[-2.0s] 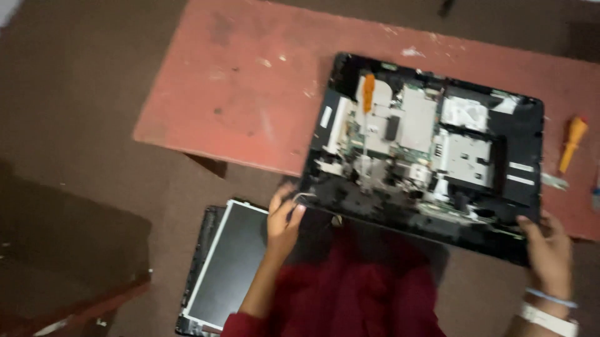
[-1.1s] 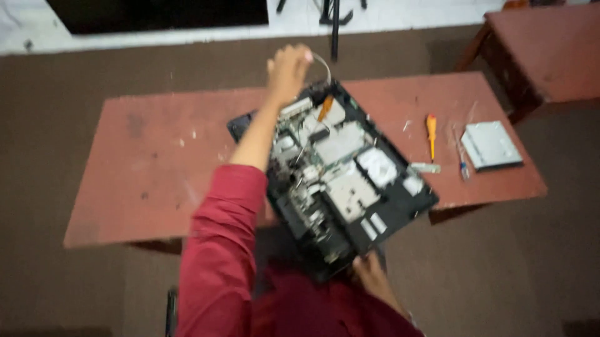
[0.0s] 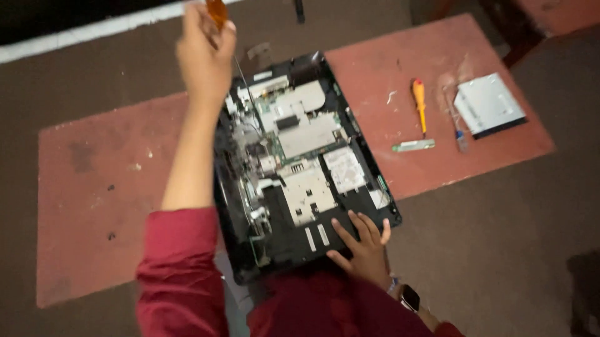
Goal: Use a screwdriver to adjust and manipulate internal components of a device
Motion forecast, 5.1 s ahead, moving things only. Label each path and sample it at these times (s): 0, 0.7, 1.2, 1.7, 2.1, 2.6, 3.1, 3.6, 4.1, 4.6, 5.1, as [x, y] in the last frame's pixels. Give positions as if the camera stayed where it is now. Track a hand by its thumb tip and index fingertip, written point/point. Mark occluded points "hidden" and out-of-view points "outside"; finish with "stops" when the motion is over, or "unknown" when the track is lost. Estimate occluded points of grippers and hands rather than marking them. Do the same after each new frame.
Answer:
open black computer chassis: [302, 167] [287, 165] stops
long screwdriver with translucent orange handle: [226, 36] [323, 188] [326, 184] [351, 175] [347, 180] [342, 174] [345, 181] [359, 176] [361, 174] [340, 175] [320, 175]
left hand: [227, 22]/[218, 18] [342, 183]/[330, 172] [343, 178]/[328, 163] [361, 175]/[341, 184] [349, 185]/[348, 184] [344, 187]/[342, 182] [344, 191]/[341, 190] [354, 192]/[345, 189] [350, 188]/[344, 188] [344, 190]/[339, 191] [342, 187]/[336, 193]
right hand: [327, 252]/[334, 223] [349, 244]/[344, 227] [348, 244]/[344, 227] [337, 192]/[374, 175] [369, 190]/[351, 145] [337, 185]/[333, 177] [341, 192]/[328, 189] [335, 191]/[332, 193] [347, 180]/[336, 184] [334, 186]/[332, 183] [348, 167]/[331, 169]

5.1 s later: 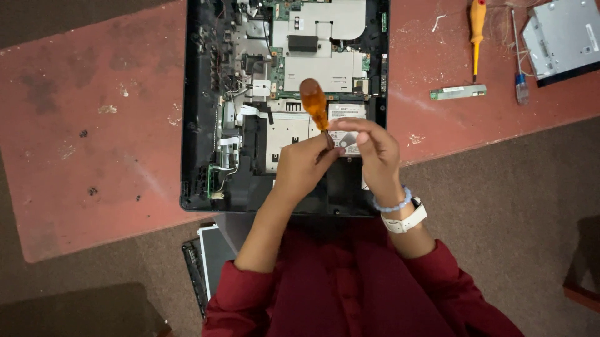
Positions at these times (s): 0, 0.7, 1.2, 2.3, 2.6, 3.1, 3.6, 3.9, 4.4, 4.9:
long screwdriver with translucent orange handle: [322, 125] [243, 112] outside [241, 139] [330, 119] [324, 124] [356, 142] [394, 148] [398, 140] [371, 144]
left hand: [340, 150]/[330, 154] [312, 132]/[306, 138] [115, 273]/[121, 284] [302, 164]/[292, 178] [356, 152]/[346, 155] [357, 149]/[345, 155] [365, 156]/[346, 166] [373, 156]/[360, 155] [384, 155]/[372, 148] [348, 171]/[347, 167]
right hand: [358, 131]/[337, 125] [330, 147]/[327, 143] [143, 149]/[162, 157] [374, 118]/[382, 75] [382, 109]/[379, 80] [392, 112]/[393, 87] [422, 102]/[415, 91] [408, 128]/[443, 109] [450, 170]/[410, 85] [352, 159]/[347, 130]

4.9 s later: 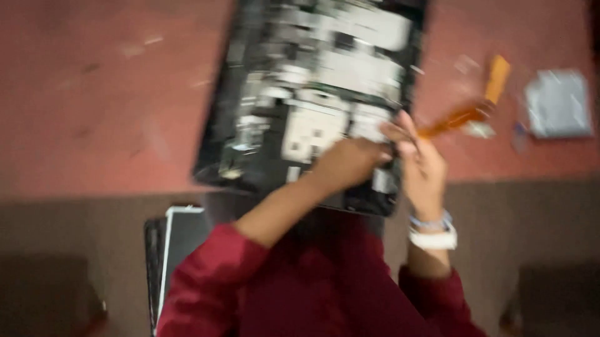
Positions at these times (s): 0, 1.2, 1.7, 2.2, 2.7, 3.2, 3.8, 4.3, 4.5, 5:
long screwdriver with translucent orange handle: [427, 133] [442, 139] [451, 149] [478, 160] [454, 151] [473, 148] [489, 104] [490, 116] stops
hard drive with white label: [371, 123] [371, 123] [371, 123] [371, 123] [371, 123] [371, 123] [371, 123] [406, 125] [403, 129] [409, 125]
left hand: [387, 159]/[385, 157] [412, 160]/[411, 156] [412, 165]/[404, 149] [392, 173]/[390, 157] [214, 70]/[222, 72] [225, 76]/[222, 72] [256, 103]/[260, 104] [374, 208]/[374, 198] [372, 210]/[371, 198] [370, 198]/[370, 199]
right hand: [404, 143]/[404, 115] [439, 146]/[418, 135] [428, 151]/[421, 151] [448, 161]/[440, 152] [428, 156]/[416, 162] [447, 159]/[439, 156] [483, 126]/[491, 127] [383, 164]/[388, 131] [386, 160]/[388, 129] [398, 149]/[394, 137]

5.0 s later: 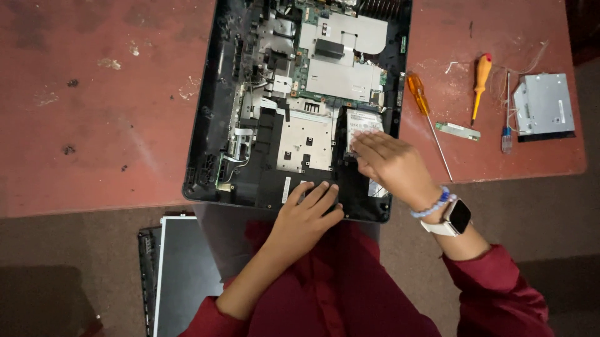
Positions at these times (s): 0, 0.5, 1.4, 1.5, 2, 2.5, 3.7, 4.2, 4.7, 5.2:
open black computer chassis: [302, 99] [302, 99] [302, 99] [302, 99] [302, 99] [302, 99] [306, 93] [314, 101] [310, 94] [310, 94]
long screwdriver with translucent orange handle: [427, 113] [427, 113] [427, 113] [427, 113] [427, 113] [427, 113] [424, 106] [537, 96] outside outside
hard drive with white label: [364, 131] [362, 134] [541, 97] [543, 96] [548, 94] [557, 134] hidden [575, 94] stops
left hand: [339, 207]/[339, 209] [340, 207]/[341, 208] [342, 218]/[347, 206] [342, 217]/[348, 206] [343, 214]/[347, 204] [306, 179]/[311, 183] [202, 150]/[186, 133] [206, 154]/[196, 121] [339, 21]/[336, 24] [329, 23]/[328, 26]
right hand: [358, 155]/[351, 144] [361, 152]/[352, 133] [539, 122]/[541, 100] [542, 123]/[543, 99] [549, 109]/[554, 87] [550, 158]/[546, 136] [415, 111]/[436, 97] [577, 90]/[597, 91] outside outside

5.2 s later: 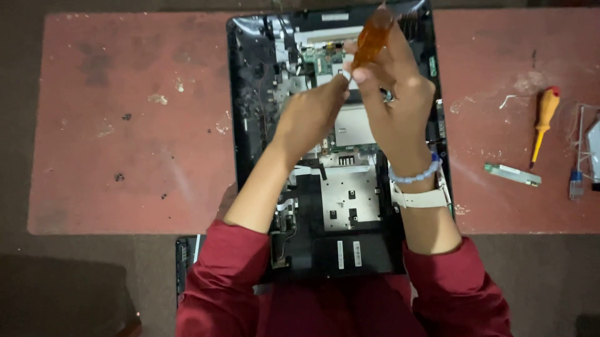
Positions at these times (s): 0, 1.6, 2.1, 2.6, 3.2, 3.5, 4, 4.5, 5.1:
left hand: [342, 91]/[342, 93] [341, 96]/[337, 102] [343, 97]/[342, 99] [346, 94]/[342, 85] [353, 97]/[349, 91] [343, 100]/[343, 103] [346, 101]/[347, 100] [351, 99]/[348, 99] [356, 96]/[335, 107]
right hand: [355, 70]/[376, 19] [378, 2]/[370, 55] outside/[351, 45] [336, 84]/[338, 78] [340, 82]/[334, 76] [350, 80]/[348, 60] [340, 84]/[328, 83] [350, 77]/[344, 75] [390, 71]/[410, 47]

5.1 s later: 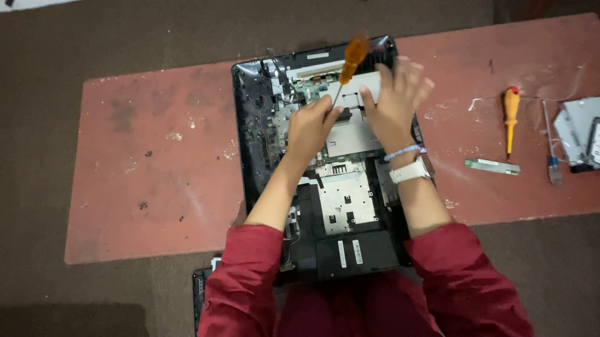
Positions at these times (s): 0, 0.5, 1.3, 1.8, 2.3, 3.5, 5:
long screwdriver with translucent orange handle: [344, 81] [318, 90] [319, 82] [317, 85] [319, 84] [327, 80] [356, 78]
left hand: [339, 108]/[322, 118] [334, 110]/[318, 124] [331, 109]/[316, 122] [328, 114]/[313, 125] [331, 114]/[313, 126] [334, 115]/[321, 125] [355, 106]/[342, 114]
right hand: [364, 85]/[379, 67] [361, 91]/[377, 56] [342, 44]/[337, 55] [313, 68]/[320, 58] [316, 55]/[331, 51] [309, 61]/[328, 47] [367, 50]/[377, 57]

